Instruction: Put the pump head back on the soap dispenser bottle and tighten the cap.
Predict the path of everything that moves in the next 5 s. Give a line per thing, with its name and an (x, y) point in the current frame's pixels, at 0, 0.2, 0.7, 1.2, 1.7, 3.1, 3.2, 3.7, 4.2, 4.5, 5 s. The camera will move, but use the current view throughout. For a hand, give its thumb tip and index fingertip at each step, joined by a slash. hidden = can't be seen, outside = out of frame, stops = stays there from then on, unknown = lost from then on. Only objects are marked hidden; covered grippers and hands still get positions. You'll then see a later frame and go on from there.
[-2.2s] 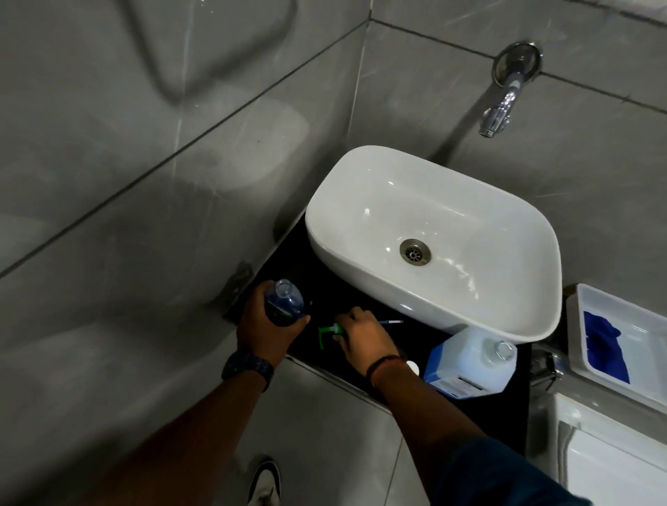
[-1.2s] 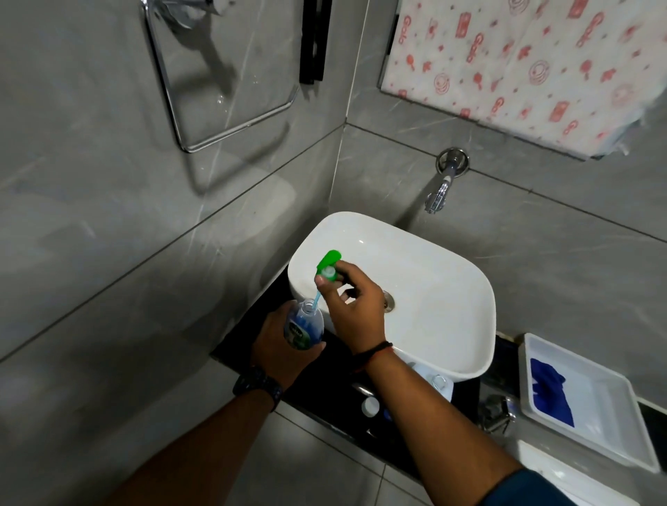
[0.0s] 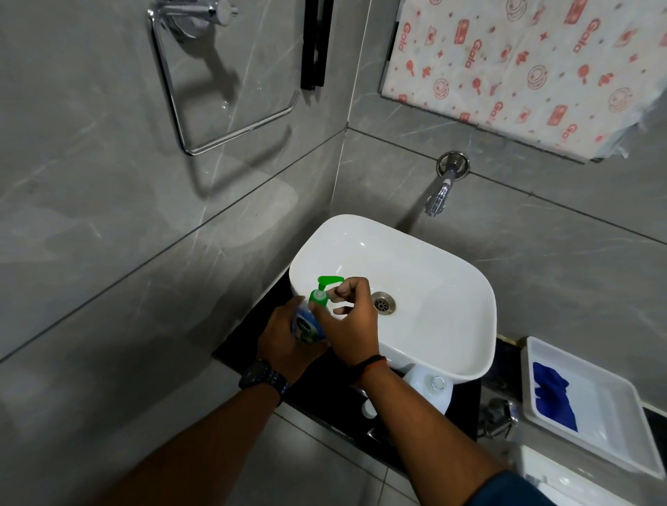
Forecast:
small blue soap dispenser bottle: (306, 324) (308, 325) (303, 326) (299, 325) (297, 324) (276, 342) stops
green pump head with tube: (324, 289) (325, 289) (319, 293) (314, 293) (309, 292) (271, 322) stops
translucent soap refill jug: (429, 389) (429, 389) (429, 389) (429, 389) (429, 389) (429, 389) (429, 389) (420, 398) (431, 390) (445, 384) (444, 386)
small white screw cap: (369, 409) (369, 409) (369, 409) (369, 409) (369, 409) (369, 409) (369, 409) (374, 412) (442, 350) (462, 352) (467, 356)
left hand: (332, 335)/(311, 302) (330, 338)/(311, 304) (330, 334)/(311, 305) (326, 335)/(306, 304) (319, 335)/(299, 300) (368, 407)/(348, 387) (384, 420)/(374, 388) (377, 410)/(370, 403) (450, 360)/(449, 338) (470, 368)/(472, 340) (477, 373)/(494, 349)
right hand: (311, 302)/(336, 291) (311, 301)/(341, 290) (303, 302)/(337, 281) (298, 304)/(332, 276) (296, 303)/(323, 280) (406, 416)/(433, 448) (419, 418)/(451, 434) (410, 421)/(430, 380) (419, 410)/(438, 368) (434, 405)/(454, 360) (433, 402)/(453, 356)

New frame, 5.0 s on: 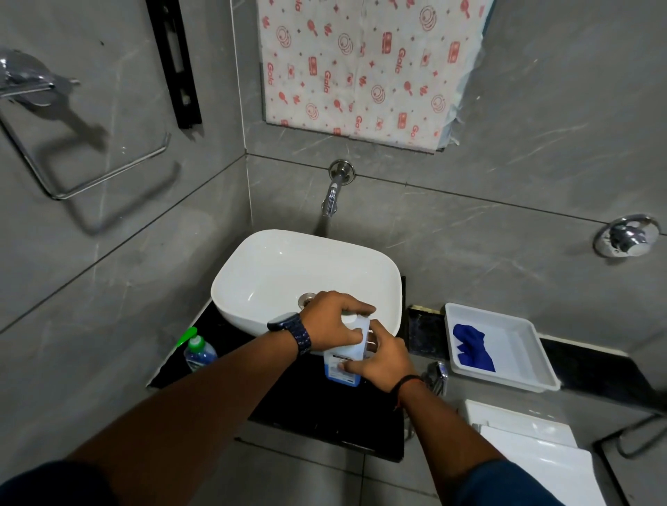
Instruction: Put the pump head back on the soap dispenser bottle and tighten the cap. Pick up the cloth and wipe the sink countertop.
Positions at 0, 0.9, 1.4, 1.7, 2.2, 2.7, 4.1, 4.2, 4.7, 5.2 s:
translucent soap refill jug: (346, 353) (346, 348) (347, 343) (346, 346) (360, 316) (406, 308) (520, 320) stops
small white screw cap: (351, 320) (348, 310) (348, 304) (344, 306) (363, 282) (418, 276) (535, 305) stops
blue cloth: (472, 347) (472, 347) (472, 347) (472, 347) (472, 347) (472, 347) (472, 347) (472, 347) (480, 335) (454, 361)
left hand: (360, 332)/(372, 310) (362, 321)/(350, 300) (365, 315)/(351, 301) (356, 315)/(355, 293) (363, 308)/(357, 283) (415, 308)/(415, 273) (473, 336)/(454, 307) (471, 335)/(454, 308) (463, 326)/(456, 308) (436, 353)/(436, 329)
right hand: (338, 367)/(354, 327) (339, 362)/(356, 324) (339, 357)/(356, 321) (340, 360)/(356, 320) (361, 336)/(367, 295) (402, 324)/(420, 293) (502, 326)/(526, 332) (496, 330)/(514, 335) (479, 336)/(487, 326) (457, 359)/(469, 344)

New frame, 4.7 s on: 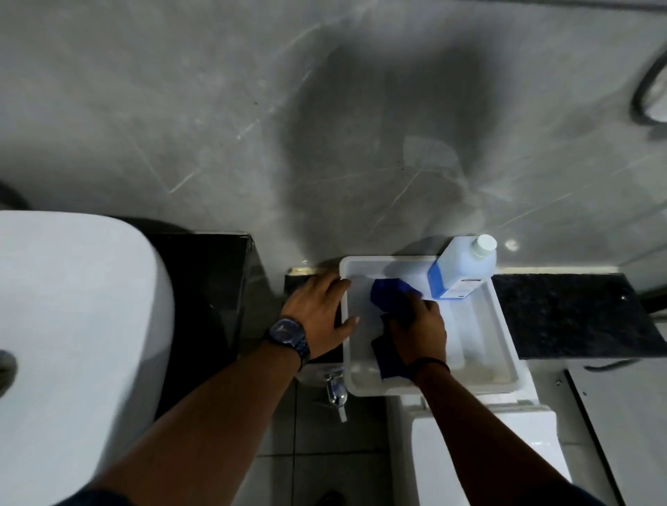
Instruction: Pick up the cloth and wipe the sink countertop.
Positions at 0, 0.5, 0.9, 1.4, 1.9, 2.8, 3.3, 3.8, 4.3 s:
blue cloth: (392, 318) outside outside outside outside outside outside outside (397, 351)
left hand: (355, 319)/(345, 280) outside outside outside outside outside outside outside (361, 377)/(354, 322)
right hand: (392, 316)/(406, 292) outside/(309, 467) outside outside outside outside outside outside (399, 336)/(407, 312)

